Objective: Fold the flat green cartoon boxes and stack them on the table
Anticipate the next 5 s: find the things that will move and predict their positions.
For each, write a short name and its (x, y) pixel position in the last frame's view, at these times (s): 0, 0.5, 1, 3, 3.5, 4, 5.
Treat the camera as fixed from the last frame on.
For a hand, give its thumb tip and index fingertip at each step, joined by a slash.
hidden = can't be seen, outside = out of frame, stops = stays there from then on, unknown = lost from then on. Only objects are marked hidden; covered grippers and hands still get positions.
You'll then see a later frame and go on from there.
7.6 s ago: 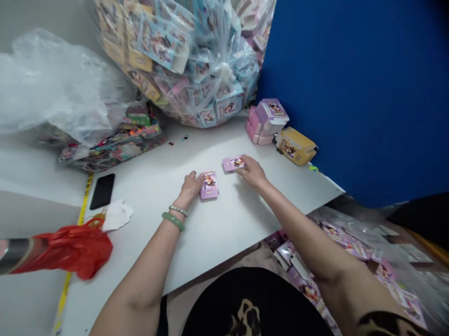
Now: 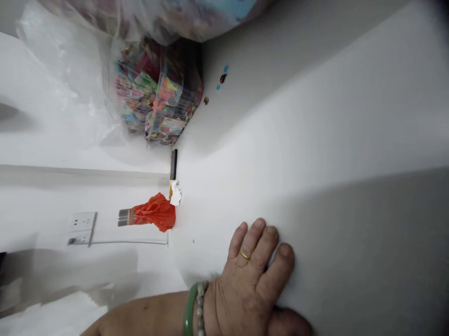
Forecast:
left hand: outside/(289, 251) (305, 292)/(299, 233) (318, 302)/(320, 243) unknown

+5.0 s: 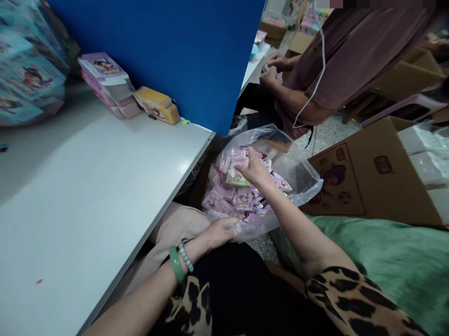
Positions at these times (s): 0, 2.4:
clear plastic bag of purple boxes: (254, 185) (256, 204)
left hand: (242, 235)/(236, 237) (225, 258)/(208, 273)
right hand: (237, 168)/(242, 155) (278, 165)/(275, 143)

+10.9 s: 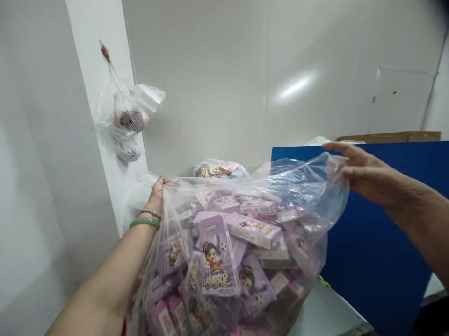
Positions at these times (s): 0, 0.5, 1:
clear plastic bag of purple boxes: (235, 257) (231, 249) (225, 248)
right hand: (327, 172)/(321, 156) (313, 154)/(312, 136) (203, 204)/(201, 195)

